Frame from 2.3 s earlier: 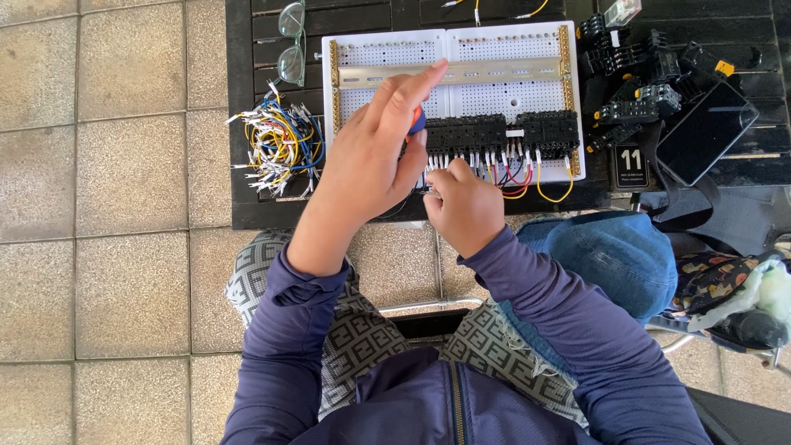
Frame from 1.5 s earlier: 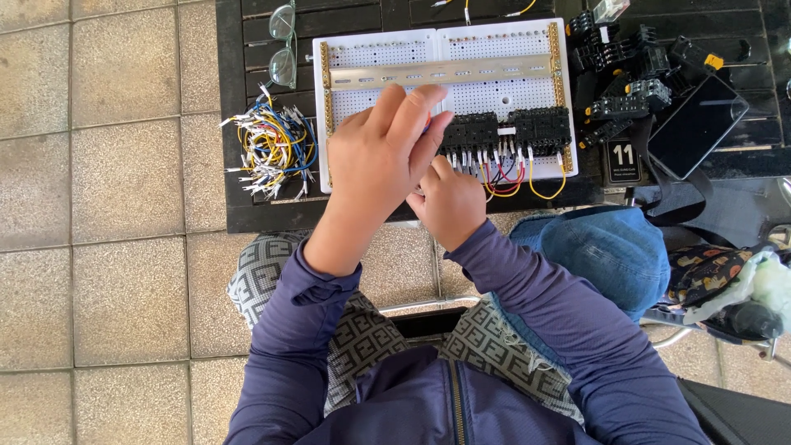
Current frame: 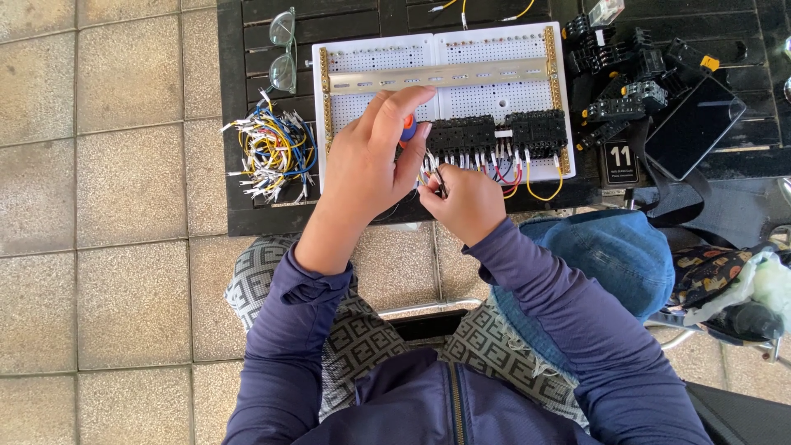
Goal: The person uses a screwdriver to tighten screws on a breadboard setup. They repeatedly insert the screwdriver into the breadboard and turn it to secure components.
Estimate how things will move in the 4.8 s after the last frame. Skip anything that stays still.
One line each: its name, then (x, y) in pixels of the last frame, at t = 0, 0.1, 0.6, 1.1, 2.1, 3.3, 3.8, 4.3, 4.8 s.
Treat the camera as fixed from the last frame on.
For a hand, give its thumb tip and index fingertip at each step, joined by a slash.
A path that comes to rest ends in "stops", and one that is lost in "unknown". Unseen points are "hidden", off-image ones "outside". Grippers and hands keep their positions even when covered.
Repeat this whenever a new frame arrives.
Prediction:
blue and orange screwdriver: (408, 129) (408, 129) (423, 120) (412, 121) (389, 122) (402, 139) (394, 143) (398, 131) (411, 134)
left hand: (422, 126)/(424, 94) (420, 126)/(423, 94) (435, 117)/(436, 81) (431, 113)/(433, 87) (397, 121)/(406, 71) (417, 134)/(419, 107) (409, 129)/(411, 79) (409, 127)/(412, 82) (402, 142)/(436, 96)
right hand: (428, 187)/(443, 196) (428, 185)/(446, 196) (425, 191)/(441, 197) (425, 191)/(440, 197) (390, 224)/(405, 224) (404, 190)/(417, 199) (403, 192)/(418, 203) (419, 193)/(429, 201) (414, 186)/(423, 195)

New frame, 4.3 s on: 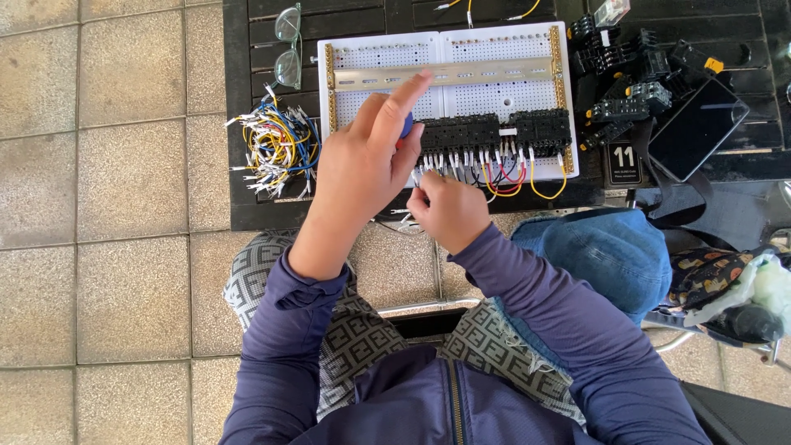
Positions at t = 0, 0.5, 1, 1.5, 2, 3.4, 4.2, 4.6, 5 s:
blue and orange screwdriver: (405, 127) (419, 130) (412, 141) (403, 142) (12, 180) (389, 108) (459, 130) (446, 133) (412, 125)
black wire with white ferrules: (418, 185) (420, 190) (413, 202) (406, 215) (324, 190) hidden hidden hidden hidden
left hand: (416, 123)/(421, 78) (409, 138)/(445, 92) (426, 144)/(423, 82) (415, 135)/(411, 111) outside (395, 106)/(390, 68) (456, 135)/(472, 89) (464, 125)/(465, 80) (430, 125)/(429, 93)
right hand: (423, 190)/(433, 199) (418, 183)/(427, 192) (420, 179)/(429, 194) (410, 202)/(420, 205) (296, 150)/(315, 158) (427, 170)/(437, 183) (445, 173)/(446, 189) (431, 186)/(441, 189) (432, 198)/(436, 203)

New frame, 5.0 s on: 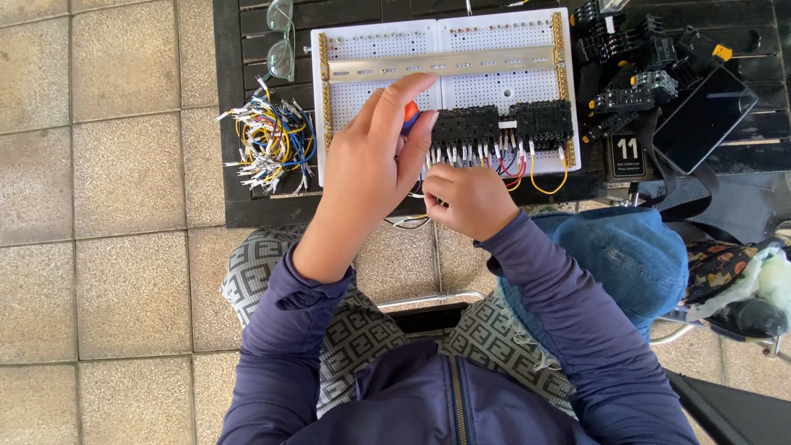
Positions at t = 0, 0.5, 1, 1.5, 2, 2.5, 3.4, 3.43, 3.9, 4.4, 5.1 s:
blue and orange screwdriver: (410, 117) (427, 127) (421, 127) (414, 126) (105, 186) (72, 140) (403, 109) (402, 110) (412, 125) (422, 143) hidden
short dark wire with white ferrules: hidden hidden hidden (424, 185) (349, 175) (354, 105) hidden hidden hidden hidden hidden
left hand: (429, 117)/(428, 83) (431, 134)/(443, 84) (432, 125)/(430, 99) (441, 118)/(412, 91) (87, 165)/(5, 185) (69, 112)/outside (422, 107)/(411, 82) (423, 110)/(414, 83) (437, 141)/(470, 106) (437, 136)/(429, 59) (436, 143)/(452, 103)
right hand: (432, 192)/(436, 197) (424, 185)/(439, 194) (429, 182)/(438, 197) (431, 187)/(439, 200) (348, 173)/(363, 186) (344, 109)/(357, 111) (434, 179)/(440, 189) (435, 179)/(440, 190) (443, 180)/(443, 191) (439, 183)/(438, 179) (442, 181)/(443, 181)

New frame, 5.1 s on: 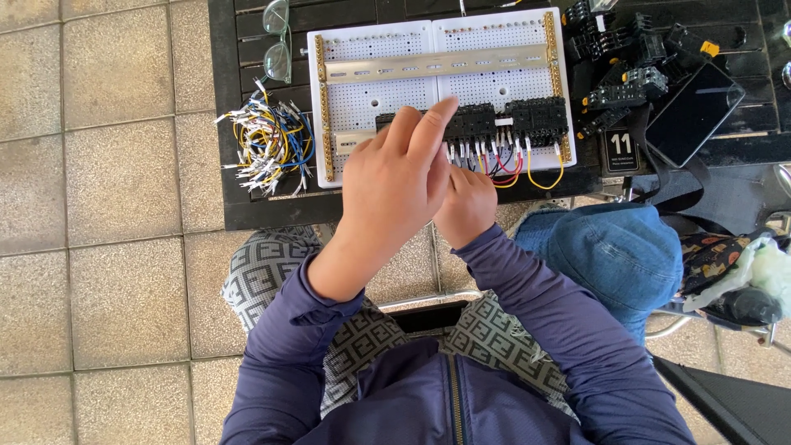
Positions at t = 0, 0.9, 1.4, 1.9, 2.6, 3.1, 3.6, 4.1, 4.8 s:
blue and orange screwdriver: hidden (400, 139) (405, 123) hidden hidden hidden (361, 112) (13, 154) outside
thin jumper wire with white ends: hidden hidden hidden hidden hidden hidden (425, 197) (275, 133) (210, 78)
left hand: (436, 141)/(452, 101) (423, 126)/(410, 97) (427, 119)/(411, 98) (438, 139)/(452, 109) (427, 125)/(439, 86) (442, 147)/(463, 97) (366, 119)/(360, 60) (78, 125)/outside outside
right hand: (440, 179)/(441, 180) (433, 167)/(433, 182) (437, 167)/(430, 179) (443, 174)/(441, 190) (433, 168)/(435, 183) (430, 163)/(433, 177) (425, 181)/(424, 199) (271, 134)/(269, 132) (197, 79)/(197, 64)

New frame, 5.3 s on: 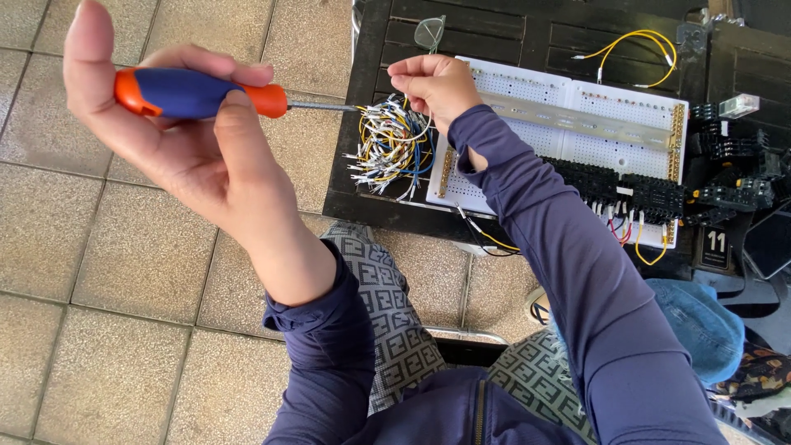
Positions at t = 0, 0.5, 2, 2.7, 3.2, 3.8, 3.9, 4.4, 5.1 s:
blue and orange screwdriver: (229, 96) (443, 62) (625, 174) (626, 166) (641, 159) (626, 174) (626, 172) (628, 165) (636, 172)
left hand: (248, 91)/(127, 20) (455, 64)/outside (661, 173)/(640, 149) (654, 161)/(657, 132) (645, 175)/(696, 154) (650, 180)/(672, 121) (625, 164)/(675, 116) (643, 159)/(666, 127) (650, 166)/(678, 131)
right hand: (391, 81)/(391, 73) (544, 117)/(541, 108) (558, 214)/(565, 225) (562, 225)/(566, 229) (557, 226)/(569, 226) (553, 218)/(571, 233) (554, 227)/(564, 240) (559, 219)/(566, 219) (554, 221)/(563, 227)

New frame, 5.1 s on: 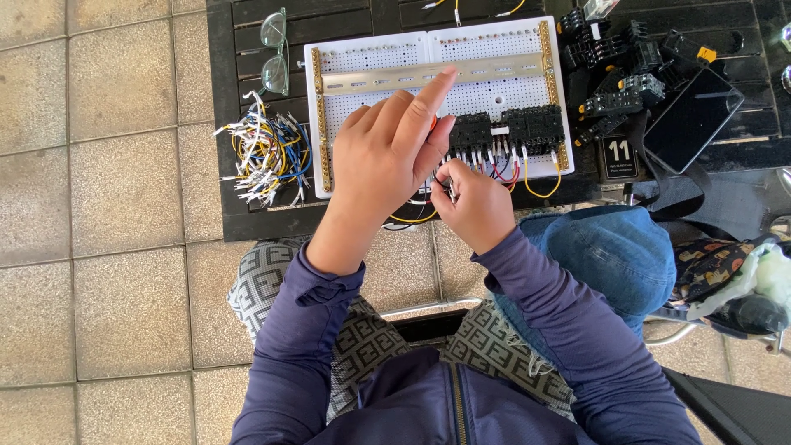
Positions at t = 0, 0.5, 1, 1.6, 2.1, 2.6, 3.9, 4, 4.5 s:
blue and orange screwdriver: (434, 126) hidden hidden (439, 91) (432, 121) (416, 126) (427, 137) (420, 136) (426, 150)
left hand: (449, 115)/(447, 74) (452, 120)/(453, 79) (451, 122)/(460, 79) (462, 117)/(474, 59) (447, 108)/(447, 71) (426, 123)/(431, 97) (451, 122)/(428, 126) (451, 125)/(414, 127) (457, 134)/(431, 127)
right hand: (436, 186)/(445, 189) (437, 187)/(445, 186) (435, 189)/(444, 184) (440, 191)/(451, 196) (410, 219)/(446, 212) (420, 189)/(440, 191) (424, 191)/(437, 196) (426, 191)/(438, 198) (423, 208)/(437, 218)

